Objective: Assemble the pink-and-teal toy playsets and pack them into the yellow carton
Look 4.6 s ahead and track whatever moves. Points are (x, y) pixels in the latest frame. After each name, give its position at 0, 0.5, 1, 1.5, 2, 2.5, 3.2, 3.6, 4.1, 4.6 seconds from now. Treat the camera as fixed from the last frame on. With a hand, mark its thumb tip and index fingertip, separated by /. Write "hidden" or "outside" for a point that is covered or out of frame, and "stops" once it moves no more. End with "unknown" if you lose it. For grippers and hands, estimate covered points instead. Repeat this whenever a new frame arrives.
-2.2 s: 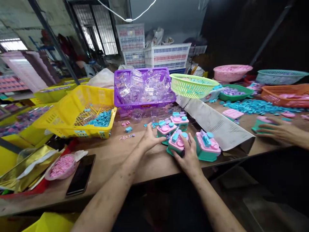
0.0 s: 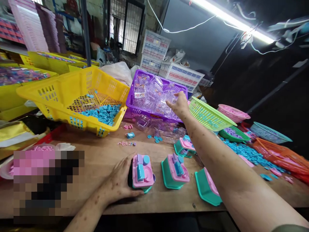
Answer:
clear plastic lid: hidden hidden (165, 115) (170, 138) (150, 167) (140, 171) (135, 171) (137, 171) (138, 170) (139, 172)
clear plastic lid: hidden hidden hidden (104, 155) (104, 168) stops
left hand: (139, 192)/(135, 154) (140, 193)/(138, 155) (129, 171)/(130, 146) (115, 154)/(110, 140) (145, 194)/(137, 156) (147, 195)/(140, 158) (146, 196)/(139, 160) (147, 195)/(139, 160) (149, 196)/(140, 161) (135, 165)/(139, 161)
right hand: (166, 102)/(173, 96) (166, 100)/(173, 95) (158, 113)/(167, 109) (177, 135)/(176, 129) (141, 178)/(148, 154) (139, 165)/(129, 152) (135, 163)/(128, 155) (136, 164)/(129, 157) (137, 163)/(133, 159) (137, 163)/(134, 150)

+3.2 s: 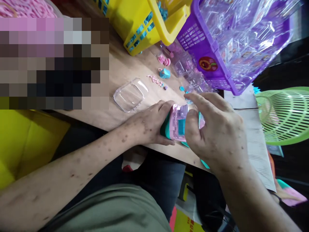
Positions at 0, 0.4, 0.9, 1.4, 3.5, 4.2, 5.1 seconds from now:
pink-and-teal toy playset: (178, 123) (178, 123) (177, 123) (179, 126) (146, 96) stops
pink-and-teal toy playset: (185, 144) (185, 144) (185, 144) (185, 144) (200, 137) (197, 139) (196, 137)
clear plastic lid: (189, 121) (188, 121) (188, 121) (186, 124) (153, 84) stops
clear plastic lid: (131, 95) (131, 95) (131, 95) (131, 95) (231, 131) (237, 162) (222, 145)
left hand: (172, 144)/(177, 108) (172, 144)/(176, 109) (174, 145)/(176, 110) (176, 112)/(176, 109) (191, 151)/(198, 125) (186, 156)/(196, 124) (185, 152)/(193, 122)
right hand: (189, 111)/(179, 94) (187, 112)/(176, 98) (187, 112)/(176, 103) (192, 111)/(184, 93) (248, 127)/(242, 113) (229, 170)/(227, 149) unknown

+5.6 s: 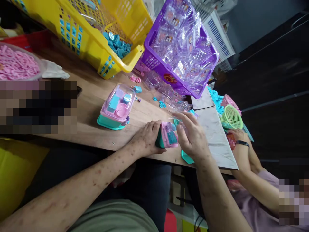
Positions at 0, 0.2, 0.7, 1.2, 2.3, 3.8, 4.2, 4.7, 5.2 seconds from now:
pink-and-teal toy playset: (168, 135) (168, 134) (166, 135) (167, 135) (155, 122) (133, 110) stops
pink-and-teal toy playset: (187, 157) (187, 157) (187, 157) (187, 157) (187, 157) (171, 137) (172, 136) (169, 135) (169, 135)
clear plastic lid: (176, 132) (173, 131) (172, 133) (173, 133) (159, 114) (135, 103) stops
clear plastic lid: hidden hidden hidden hidden hidden hidden (195, 115) (175, 132) (173, 132)
left hand: (162, 151)/(163, 123) (162, 150)/(164, 123) (161, 148)/(164, 123) (160, 148)/(163, 124) (156, 133)/(177, 113) (173, 154)/(169, 120) (172, 153)/(168, 123) (169, 153)/(168, 123) (166, 150)/(167, 126)
right hand: (181, 125)/(175, 115) (174, 126)/(166, 115) (169, 131)/(164, 120) (170, 132)/(164, 120) (161, 112)/(158, 108) unknown

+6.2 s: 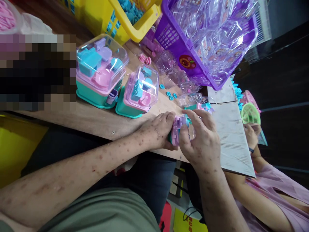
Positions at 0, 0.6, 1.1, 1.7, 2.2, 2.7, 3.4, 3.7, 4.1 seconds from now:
pink-and-teal toy playset: (179, 130) (177, 131) (178, 131) (178, 130) (170, 105) (162, 102) stops
pink-and-teal toy playset: (200, 109) (200, 109) (200, 109) (200, 109) (200, 109) (196, 119) (181, 145) (182, 144) (180, 141)
clear plastic lid: (186, 128) (185, 129) (185, 129) (184, 128) (175, 98) (168, 96) stops
clear plastic lid: hidden hidden hidden hidden hidden hidden hidden (214, 125) (217, 135)
left hand: (173, 145)/(178, 120) (172, 146)/(177, 121) (172, 147)/(176, 121) (175, 151)/(179, 117) (175, 139)/(199, 125) (171, 160)/(186, 159) (169, 160)/(182, 122) (170, 158)/(185, 123) (173, 157)/(181, 120)
right hand: (182, 125)/(180, 112) (180, 124)/(178, 112) (181, 125)/(178, 114) (188, 120)/(181, 108) (182, 115)/(183, 97) (195, 117)/(202, 109) (185, 104)/(190, 108) (230, 124)/(222, 136) (229, 144)/(223, 123)

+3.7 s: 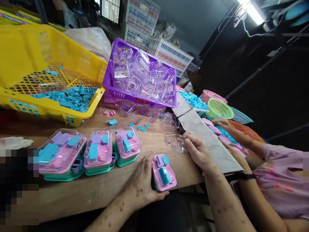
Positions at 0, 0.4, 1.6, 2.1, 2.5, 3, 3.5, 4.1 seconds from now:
clear plastic lid: (176, 143) (178, 153) (159, 170) (159, 171) (156, 172) (160, 168) (158, 170) (157, 172)
left hand: (163, 193)/(155, 152) (164, 191)/(153, 150) (167, 190)/(158, 155) (167, 188)/(158, 157) (169, 190)/(158, 158) (169, 191)/(157, 157) (167, 189)/(158, 158) (167, 190)/(159, 159)
right hand: (181, 139)/(189, 149) (183, 160)/(182, 138) (159, 167)/(145, 156) (156, 167)/(143, 156) (157, 169)/(143, 156) (159, 159)/(149, 151) (157, 166)/(145, 157) (156, 169)/(144, 159)

